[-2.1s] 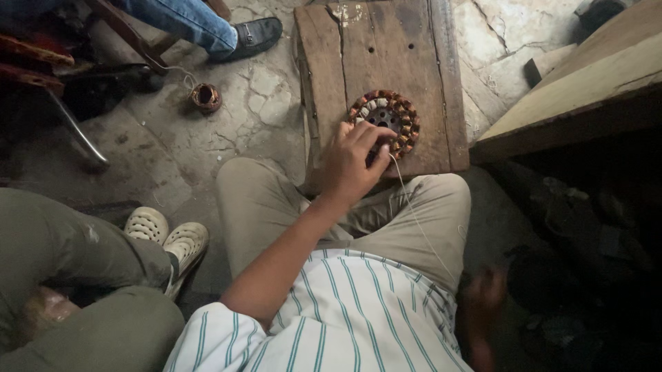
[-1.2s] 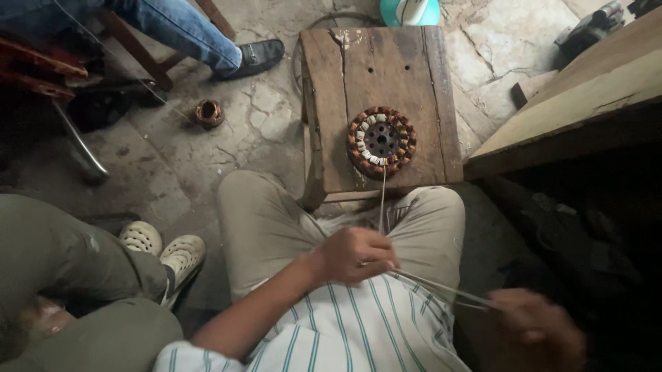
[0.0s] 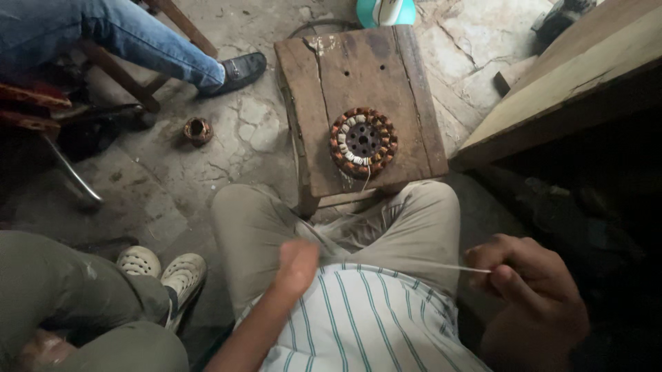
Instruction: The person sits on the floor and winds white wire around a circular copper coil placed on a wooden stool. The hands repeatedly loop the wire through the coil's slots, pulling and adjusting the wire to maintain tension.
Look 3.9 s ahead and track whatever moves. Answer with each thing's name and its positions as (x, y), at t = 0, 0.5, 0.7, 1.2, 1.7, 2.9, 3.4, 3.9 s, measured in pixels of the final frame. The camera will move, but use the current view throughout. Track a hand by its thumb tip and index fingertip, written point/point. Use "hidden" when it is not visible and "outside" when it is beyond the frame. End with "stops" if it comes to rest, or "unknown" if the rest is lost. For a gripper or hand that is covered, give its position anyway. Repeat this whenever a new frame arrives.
white wire: (424, 265) (403, 258) (394, 268) (385, 255) (388, 255) (370, 170) stops
left hand: (314, 264)/(311, 270) (394, 289)/(398, 226) (362, 253)/(363, 249) (282, 254)/(298, 235) (342, 255)/(347, 268) (365, 163)/(363, 149) stops
right hand: (501, 267)/(484, 280) (414, 268)/(413, 274) (430, 275)/(431, 285) (458, 283)/(454, 286) (434, 256)/(433, 259) (392, 139)/(392, 131) (391, 141)/(392, 134) (385, 140)/(388, 135)

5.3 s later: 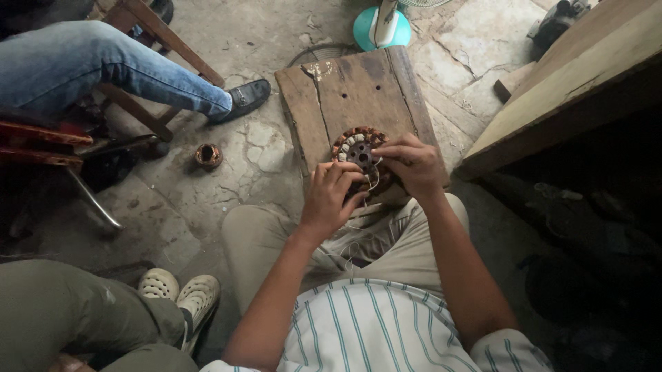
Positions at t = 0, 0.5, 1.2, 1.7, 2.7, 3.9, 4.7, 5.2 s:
white wire: (374, 184) (375, 181) (370, 178) (362, 178) (363, 179) (395, 220) (385, 215) (375, 200)
left hand: (366, 196)/(361, 178) (367, 193)/(362, 187) (363, 189)/(358, 183) (358, 184)/(353, 181) (360, 188)/(354, 183) (356, 183)/(353, 174) (351, 186)/(353, 178) (358, 224)/(351, 219)
right hand: (382, 161)/(377, 149) (377, 165)/(370, 155) (373, 161)/(366, 148) (371, 161)/(366, 153) (375, 189)/(376, 175) (431, 274)/(431, 272) (525, 270)/(531, 269) (386, 225)/(384, 229)

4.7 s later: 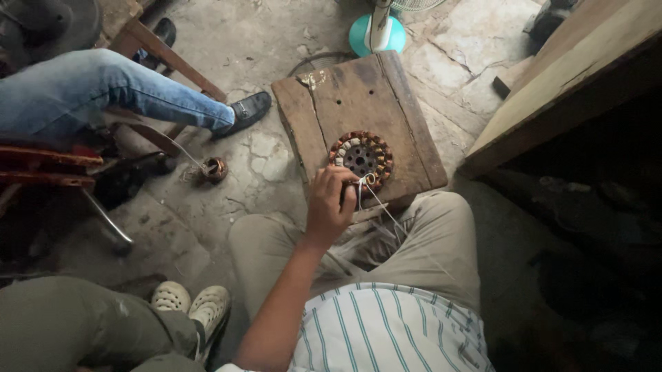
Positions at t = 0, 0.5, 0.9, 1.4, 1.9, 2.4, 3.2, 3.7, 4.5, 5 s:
white wire: (389, 214) (377, 199) (377, 199) (376, 199) (378, 201) (378, 200) (381, 202) (381, 202) (379, 203) (359, 214)
left hand: (351, 186)/(352, 178) (360, 223)/(354, 219) (368, 224)/(361, 222) (346, 243)/(346, 238) (356, 245)/(352, 242) (346, 242)/(355, 238) (349, 213)/(346, 203) (354, 200)/(349, 200) (347, 212)/(346, 216) (354, 278)/(354, 291)
right hand: (538, 266)/(544, 265) (390, 224)/(389, 229) (401, 225)/(396, 235) (393, 232)/(387, 241) (392, 234)/(387, 242) (396, 231)/(391, 245) (397, 234)/(390, 245) (401, 229)/(394, 243) (394, 235)/(392, 249) (392, 236)/(388, 247)

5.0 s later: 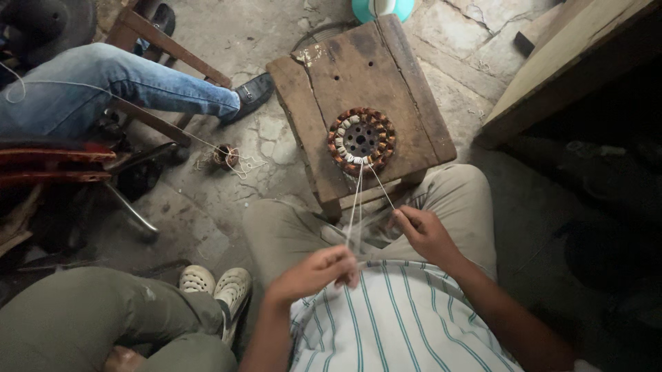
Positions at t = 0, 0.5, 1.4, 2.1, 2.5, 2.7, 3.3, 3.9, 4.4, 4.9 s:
white wire: (359, 196) (334, 204) (363, 139) (366, 137) (368, 154) (390, 174) (385, 178) (412, 204) (422, 204) (426, 207)
left hand: (354, 261)/(355, 273) (289, 278)/(299, 283) (326, 19)/(340, 34) (333, 28)/(348, 49) (339, 64)/(347, 90) (336, 157)/(359, 154) (363, 149)/(386, 135) (370, 160)/(392, 141) (368, 158)/(368, 131) (364, 153)/(364, 131)
right hand: (395, 216)/(392, 227) (396, 215)/(397, 227) (395, 215)/(407, 230) (389, 221)/(404, 233) (474, 247)/(479, 253) (499, 245)/(503, 244) (402, 221)/(399, 208) (474, 264)/(479, 269) (508, 281)/(511, 288) (507, 281)/(510, 293)

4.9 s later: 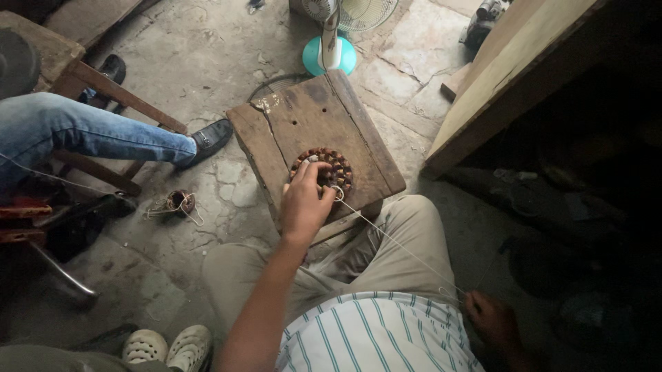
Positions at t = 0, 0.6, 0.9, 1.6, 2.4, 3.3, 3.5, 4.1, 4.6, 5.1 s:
white wire: (388, 236) (381, 235) (380, 235) (371, 226) (378, 233) (368, 228) (378, 231) stops
left hand: (327, 188)/(325, 169) (334, 193)/(328, 189) (329, 192)/(326, 186) (318, 189)/(319, 176) (324, 196)/(320, 174) (318, 183)/(321, 180) (310, 182)/(315, 177) (318, 185)/(322, 178) (333, 192)/(327, 190) (330, 189)/(329, 186)
right hand: (468, 299)/(471, 310) (467, 325)/(469, 319) (467, 329)/(469, 323) (467, 322)/(472, 331) (469, 321)/(474, 331) (472, 316)/(477, 327) (472, 318)/(476, 328) (471, 315)/(476, 327) (469, 309)/(472, 322) (469, 313)/(470, 322)

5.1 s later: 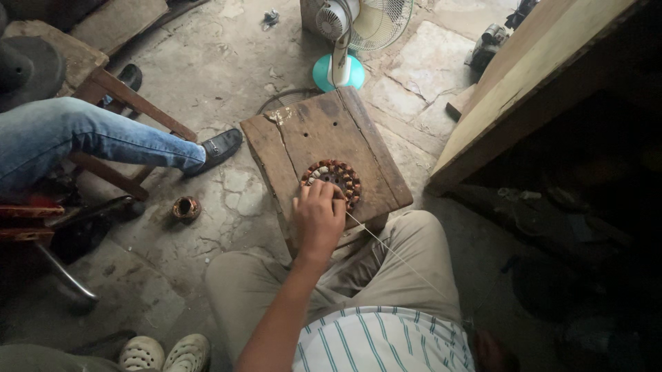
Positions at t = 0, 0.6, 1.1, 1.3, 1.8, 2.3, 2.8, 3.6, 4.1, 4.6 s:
white wire: (385, 246) (385, 244) (353, 234) (333, 233) (317, 239) (333, 228) (324, 233) (319, 238) (286, 214) (326, 209)
left hand: (337, 198)/(337, 195) (342, 221)/(340, 208) (338, 248)/(354, 246) (310, 273)/(330, 272) (282, 306)/(278, 290) (323, 236)/(321, 237) (317, 289)/(305, 250) (307, 265)/(294, 242) (223, 218)/(217, 214) (291, 220)/(299, 219)
right hand: (471, 328)/(472, 338) (477, 318)/(477, 325) (357, 227)/(355, 242) (350, 219)/(340, 235) (353, 211)/(342, 224) (347, 212)/(346, 226) (345, 206)/(343, 225) (340, 215)/(335, 234) (372, 200)/(364, 212) (362, 207)/(356, 206)

